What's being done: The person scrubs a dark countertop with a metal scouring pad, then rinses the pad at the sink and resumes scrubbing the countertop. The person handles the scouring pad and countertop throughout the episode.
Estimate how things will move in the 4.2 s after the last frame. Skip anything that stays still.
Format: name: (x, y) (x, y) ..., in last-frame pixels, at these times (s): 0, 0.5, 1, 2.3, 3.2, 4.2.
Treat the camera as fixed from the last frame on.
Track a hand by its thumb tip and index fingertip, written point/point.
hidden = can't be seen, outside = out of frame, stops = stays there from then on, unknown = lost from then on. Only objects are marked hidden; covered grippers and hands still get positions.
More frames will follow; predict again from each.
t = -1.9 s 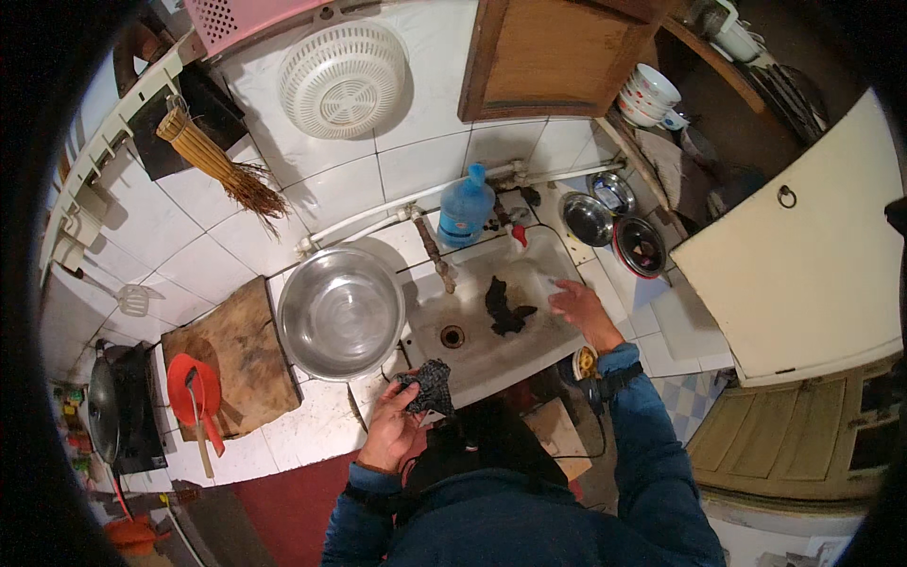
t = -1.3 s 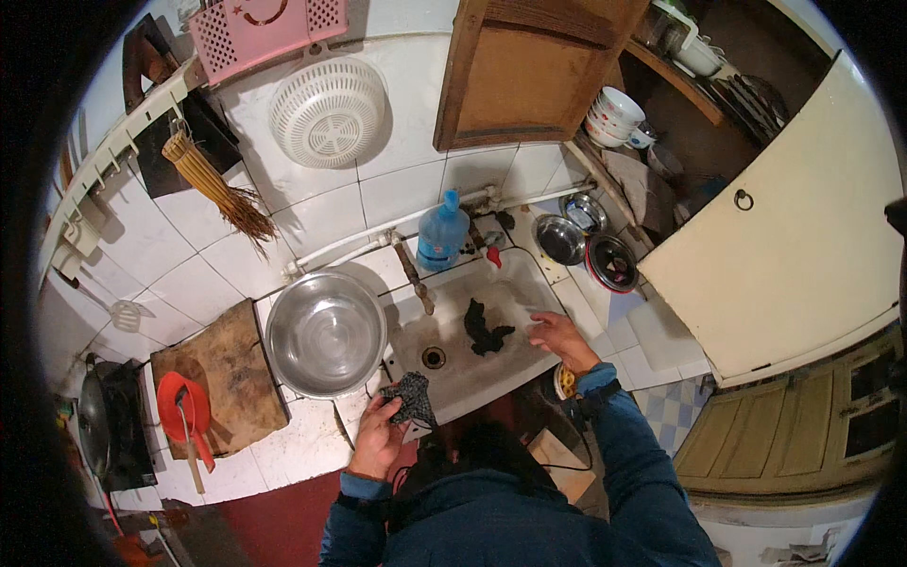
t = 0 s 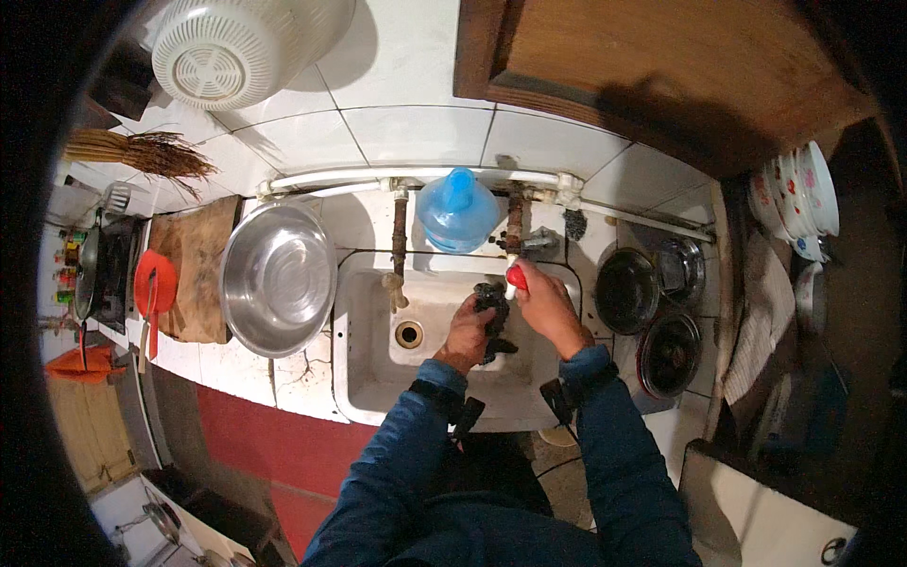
dark mesh scouring pad: (489, 301) (510, 322) (508, 318) (512, 328) (513, 317) (507, 316)
left hand: (492, 311)/(494, 293) (489, 311)/(496, 320) (514, 315)/(515, 298) (499, 327)/(496, 321) (523, 324)/(520, 301) (507, 303)/(506, 289)
right hand: (521, 296)/(518, 262) (525, 290)/(518, 288) (513, 301)/(517, 300) (524, 308)/(525, 300) (517, 307)/(517, 301) (502, 298)/(505, 298)

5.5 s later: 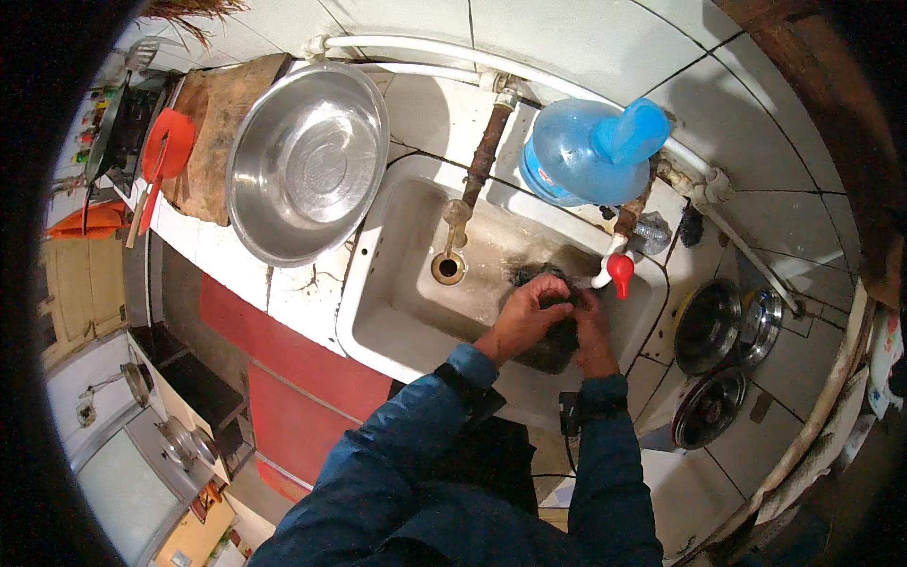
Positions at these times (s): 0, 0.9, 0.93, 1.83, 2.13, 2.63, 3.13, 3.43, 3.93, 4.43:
left hand: (563, 309)/(561, 299) (553, 277)/(566, 271) (558, 281)/(569, 272) (552, 296)/(561, 289) (554, 307)/(565, 294) (511, 291)/(511, 284) (534, 288)/(531, 274) (563, 294)/(569, 287) (553, 281)/(557, 270) (525, 279)/(529, 276)
right hand: (567, 299)/(562, 287) (563, 286)/(569, 282) (569, 281)/(574, 280) (599, 270)/(598, 267) (597, 283)/(597, 269) (604, 281)/(615, 270) (590, 285)/(579, 276) (573, 277)/(583, 275) (576, 264)/(580, 268) (604, 268)/(602, 263)

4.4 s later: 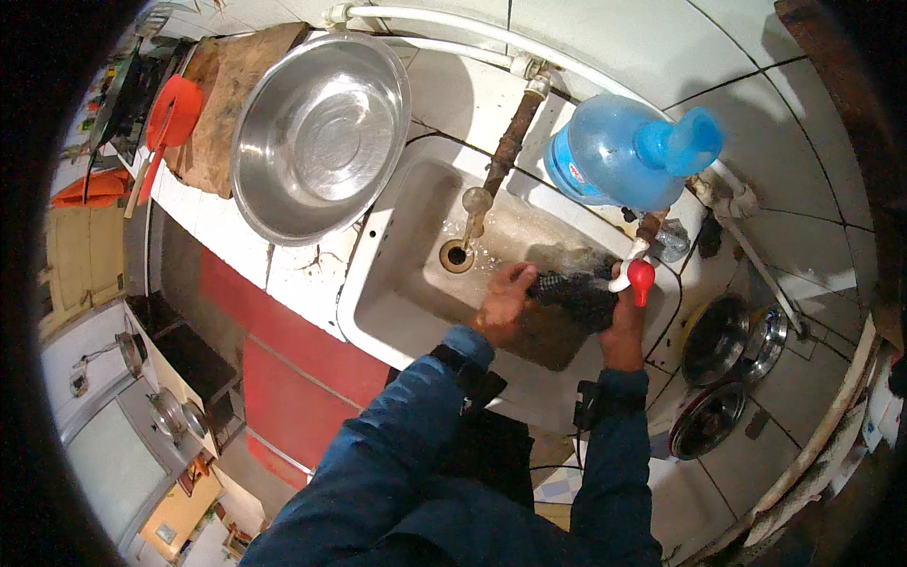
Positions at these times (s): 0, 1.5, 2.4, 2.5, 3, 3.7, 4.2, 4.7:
dark mesh scouring pad: (575, 296) (584, 310) (565, 291) (560, 300) (556, 292) (551, 279) (562, 282) (569, 282)
left hand: (535, 273)/(540, 271) (568, 288)/(565, 272) (559, 279)/(563, 267) (562, 291)/(570, 281) (521, 257)/(527, 255) (509, 272)/(509, 258) (562, 317)/(569, 276) (557, 318)/(561, 294)
right hand: (617, 270)/(615, 264) (617, 287)/(601, 273) (567, 278)/(576, 278) (574, 270)/(583, 269) (596, 273)/(606, 262) (591, 290)/(607, 276) (588, 297)/(605, 271) (599, 299)/(616, 281)

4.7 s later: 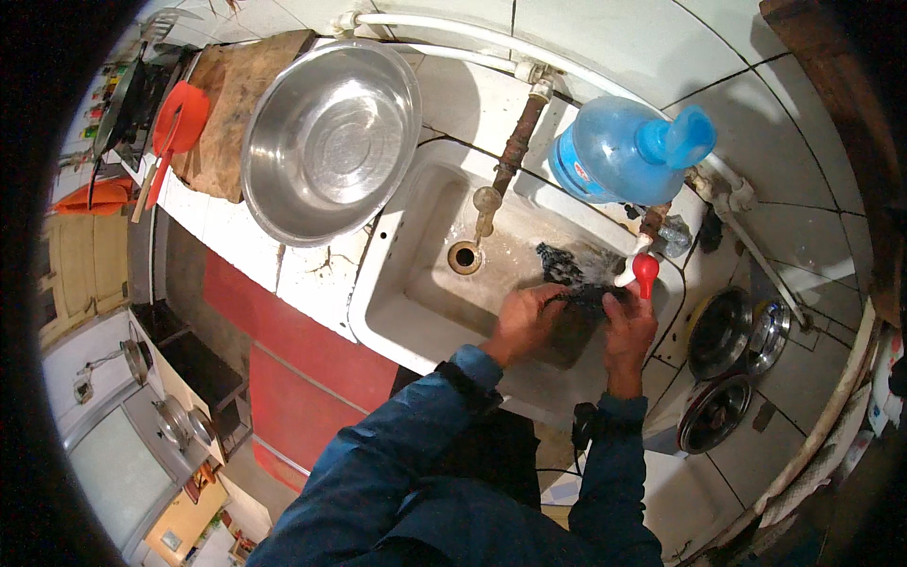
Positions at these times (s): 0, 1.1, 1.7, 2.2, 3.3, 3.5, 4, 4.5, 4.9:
dark mesh scouring pad: (575, 281) (585, 284) (575, 283) (581, 292) (595, 306) (577, 279) (585, 305) (577, 299) (588, 299)
dark mesh scouring pad: (505, 303) (505, 303) (505, 303) (505, 303) (505, 303) (505, 303) (541, 318) (580, 302) (587, 301)
left hand: (565, 315)/(568, 293) (559, 264)/(577, 270) (582, 303)/(585, 275) (568, 310)/(577, 287) (591, 299)/(596, 278) (581, 274)/(586, 254) (527, 313)/(526, 305) (575, 284)/(582, 285) (564, 272)/(573, 281)
right hand: (605, 296)/(621, 278) (617, 293)/(607, 285) (580, 269)/(588, 272) (598, 273)/(602, 269) (608, 276)/(608, 270) (589, 275)/(595, 266) (614, 296)/(616, 297) (571, 309)/(584, 274) (615, 284)/(604, 283)

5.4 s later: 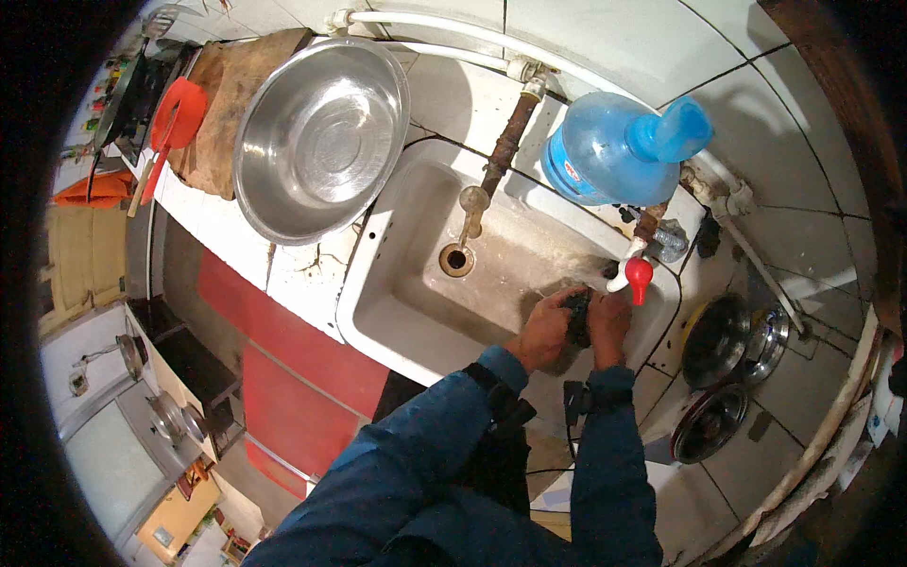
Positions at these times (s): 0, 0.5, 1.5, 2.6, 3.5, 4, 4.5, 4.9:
dark mesh scouring pad: (578, 318) (571, 301) (563, 282) (565, 300) (554, 286) (560, 276) (562, 284) (562, 292)
dark mesh scouring pad: (577, 318) (565, 301) (552, 278) (525, 287) (548, 263) (550, 271) (552, 268) (557, 279)
left hand: (581, 321)/(591, 302) (553, 285)/(558, 279) (569, 306)/(576, 291) (558, 333)/(569, 320) (572, 301)/(575, 286) (518, 260)/(528, 263) (576, 339)/(584, 303) (572, 306)/(577, 301)
right hand: (588, 289)/(597, 289) (609, 270)/(606, 270) (588, 278)/(596, 279) (575, 291)/(578, 279) (574, 274)/(574, 287) (604, 281)/(605, 273) (586, 280)/(587, 278) (581, 288)/(579, 288)

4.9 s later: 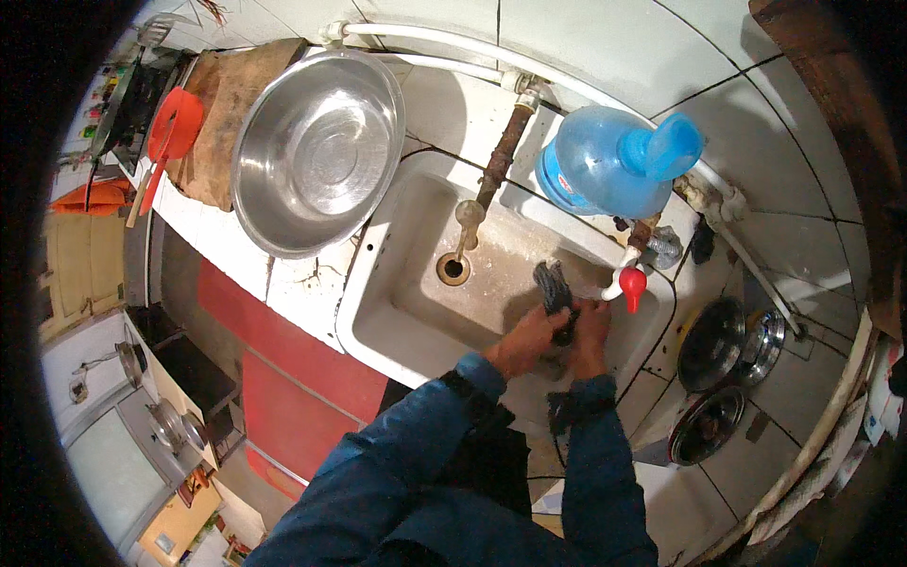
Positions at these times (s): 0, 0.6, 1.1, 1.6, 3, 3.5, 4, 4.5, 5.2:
dark mesh scouring pad: (558, 299) (566, 304) (574, 283) hidden hidden (542, 351) (475, 344) (424, 369) (342, 343)
dark mesh scouring pad: (553, 288) (563, 304) hidden hidden hidden (540, 359) (459, 343) (419, 372) (341, 349)
left hand: (568, 313)/(574, 307) (556, 277)/(570, 292) (584, 283)/(590, 273) (580, 277)/(583, 278) (565, 310)/(559, 324) (512, 344)/(536, 312) (400, 325)/(449, 300) (428, 374)/(449, 362) (354, 342)/(367, 325)
right hand: (577, 295)/(576, 295) (583, 278)/(584, 278) (598, 276)/(574, 272) (572, 285)/(572, 283) (562, 332)/(556, 326) (552, 352)/(541, 328) (538, 376)/(527, 348) (500, 347)/(522, 313) (623, 268)/(625, 283)

